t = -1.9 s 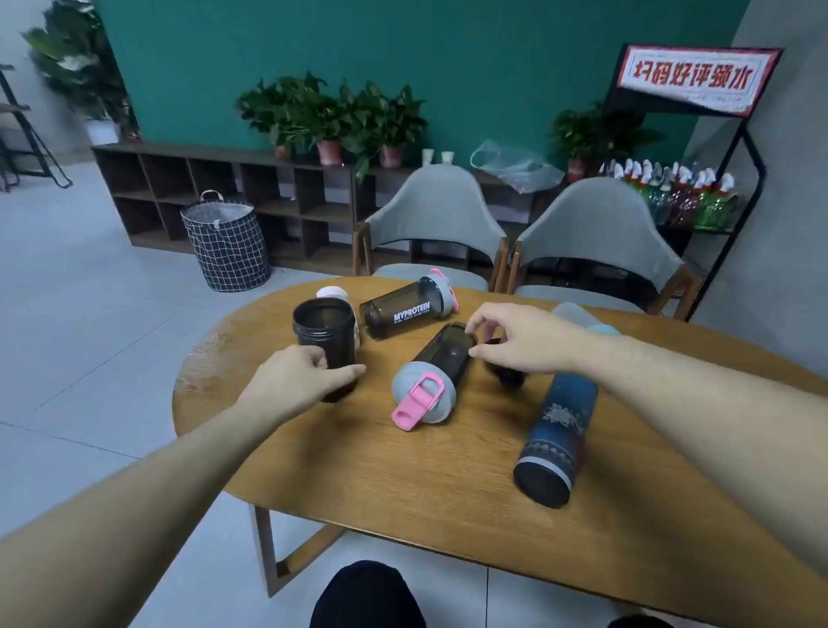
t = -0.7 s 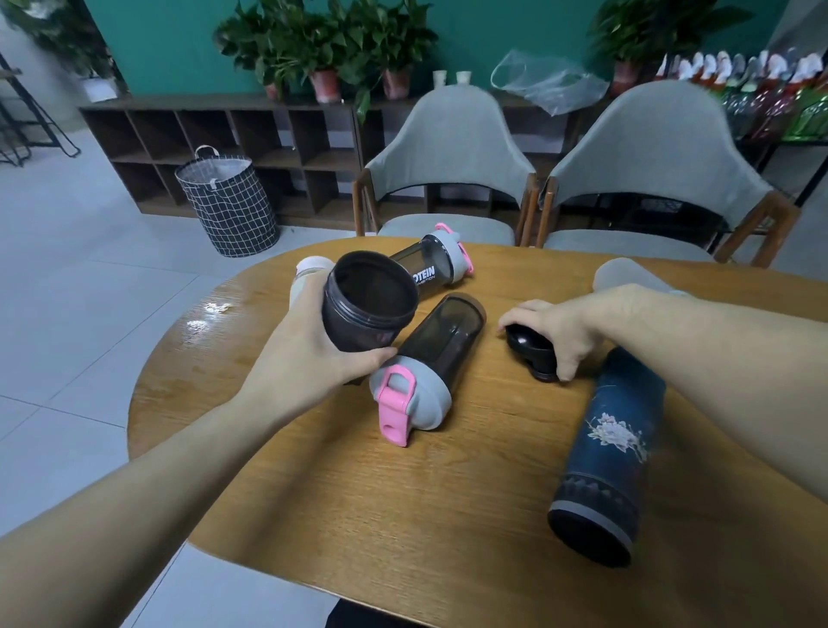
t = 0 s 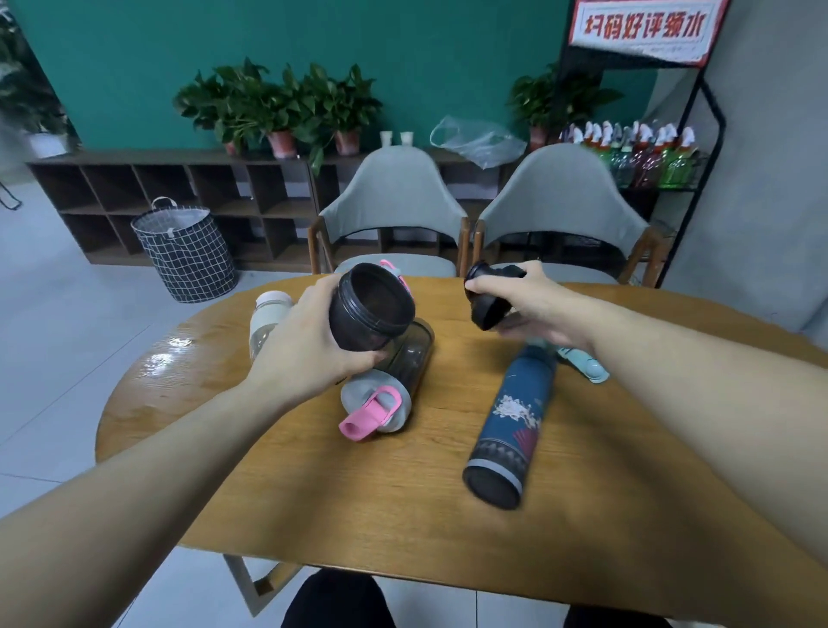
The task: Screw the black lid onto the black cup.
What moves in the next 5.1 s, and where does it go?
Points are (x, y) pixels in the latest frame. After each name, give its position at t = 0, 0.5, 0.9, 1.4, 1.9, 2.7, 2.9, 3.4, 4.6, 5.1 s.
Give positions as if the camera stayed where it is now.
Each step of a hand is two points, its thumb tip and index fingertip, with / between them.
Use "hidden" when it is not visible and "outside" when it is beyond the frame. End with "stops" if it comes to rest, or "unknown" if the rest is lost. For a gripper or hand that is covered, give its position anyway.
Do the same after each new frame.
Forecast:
black shaker cup: (365, 312) (436, 326) (472, 335) (470, 357) (464, 354) (478, 366) (479, 366) (474, 370) (503, 363) (501, 367)
black shaker lid: (489, 295) (506, 282) (517, 287) (536, 327) (526, 336) (545, 349) (546, 349) (538, 356) (571, 354) (576, 357)
left hand: (385, 357)/(362, 285) (454, 380)/(429, 278) (498, 395)/(468, 282) (481, 412)/(489, 283) (469, 407)/(485, 288) (477, 417)/(503, 298) (484, 421)/(506, 300) (476, 421)/(502, 305) (500, 416)/(542, 298) (499, 420)/(537, 300)
right hand: (461, 286)/(497, 276) (530, 257)/(507, 275) (525, 294)/(515, 263) (514, 376)/(496, 276) (499, 367)/(499, 295) (510, 370)/(520, 265) (512, 373)/(504, 306) (521, 387)/(517, 295) (548, 416)/(547, 306) (541, 411)/(552, 278)

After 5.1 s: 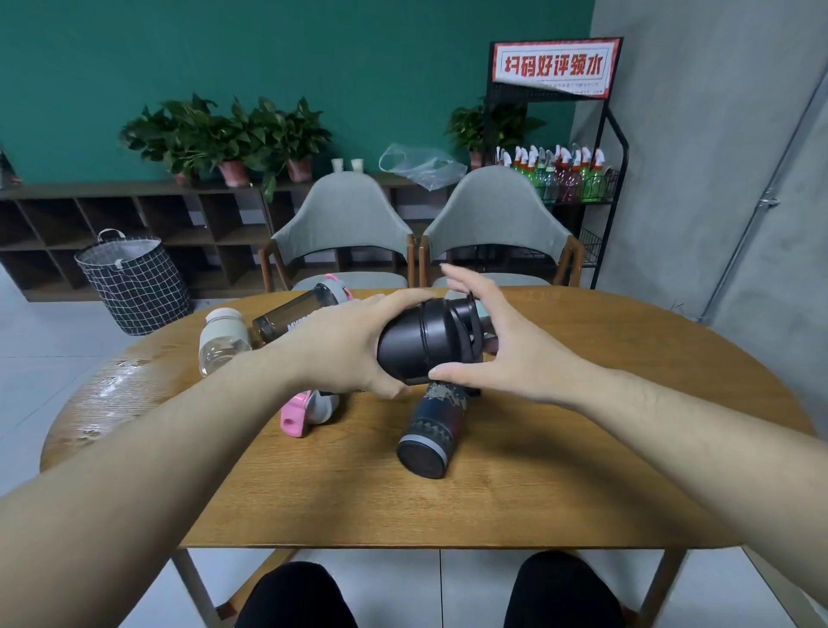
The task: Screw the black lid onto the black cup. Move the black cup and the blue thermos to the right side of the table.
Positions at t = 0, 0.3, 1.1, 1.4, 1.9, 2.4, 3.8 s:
black shaker cup: (404, 343) (409, 345) (416, 326) (426, 329) (463, 319) (537, 337) (656, 331)
black shaker lid: (466, 331) (467, 337) (468, 315) (479, 320) (498, 254) (572, 272) (678, 270)
blue patterned thermos: (437, 418) (437, 418) (437, 418) (437, 418) (437, 418) (437, 418) (605, 294)
left hand: (407, 388)/(434, 289) (411, 385)/(436, 291) (422, 377)/(438, 277) (412, 359)/(441, 275) (494, 336)/(453, 256) (435, 349)/(464, 325) (639, 285)/(597, 244)
right hand: (432, 373)/(437, 268) (429, 334)/(439, 303) (445, 317)/(456, 295) (461, 281)/(451, 318) (457, 295)/(459, 286) (533, 302)/(542, 295) (641, 306)/(670, 289)

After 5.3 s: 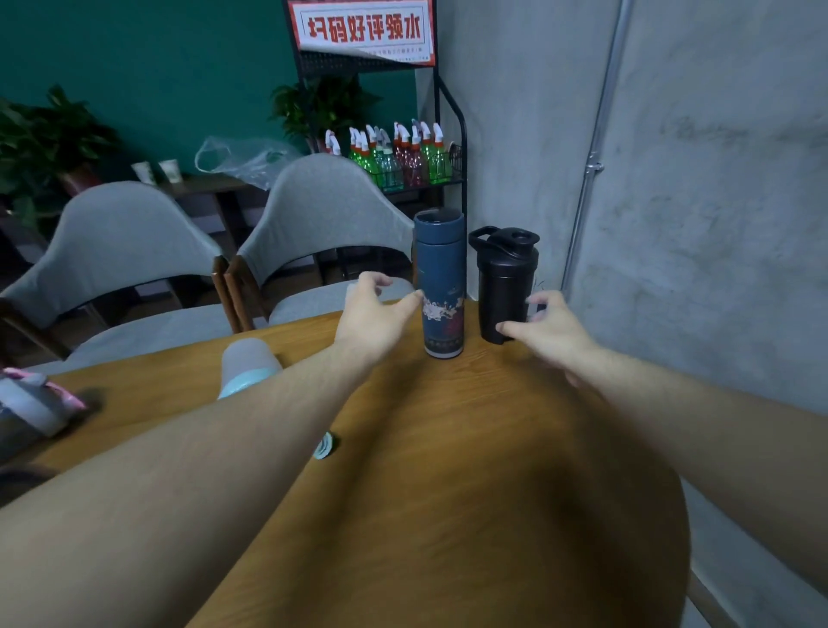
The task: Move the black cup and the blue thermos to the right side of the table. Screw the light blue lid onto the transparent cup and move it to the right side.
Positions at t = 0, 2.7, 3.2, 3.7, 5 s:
translucent cup with light blue lid: (250, 368) (364, 424) (521, 392) (575, 355) (561, 338)
dark shaker with gray and pink lid: hidden hidden hidden (533, 360) (479, 342)
right hand: (493, 324)/(528, 297) (348, 442)/(378, 344) (488, 403)/(517, 328) (530, 344)/(564, 285) (542, 259)/(545, 224)

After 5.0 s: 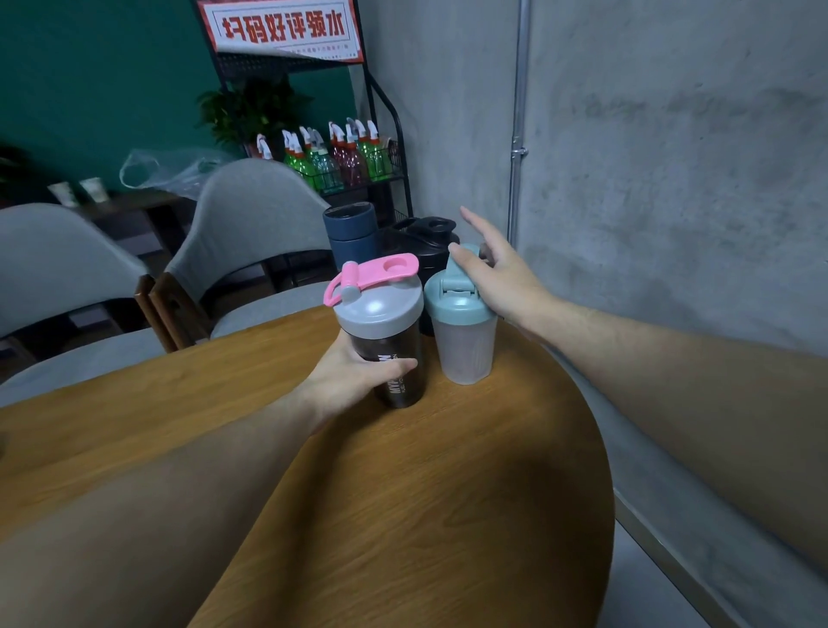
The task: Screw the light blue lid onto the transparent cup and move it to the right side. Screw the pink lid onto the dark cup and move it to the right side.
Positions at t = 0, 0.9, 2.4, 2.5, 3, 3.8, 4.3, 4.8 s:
dark shaker with gray and pink lid: (387, 337) (396, 336) hidden hidden hidden (377, 292) stops
dark shaker with gray and pink lid: outside outside (27, 459) (27, 459) (99, 427) (427, 351) (502, 350) (498, 348)
clear bottle with white lid: hidden hidden outside outside outside (136, 558) (420, 433) (430, 426)
left hand: (413, 365)/(395, 321) (298, 382)/(276, 350) outside outside outside (290, 493)/(217, 392) (463, 434)/(394, 354) (463, 431)/(400, 355)
right hand: (452, 246)/(454, 210) (327, 254)/(318, 240) outside outside outside (352, 453)/(428, 322) (489, 415)/(537, 311) (488, 411)/(538, 301)

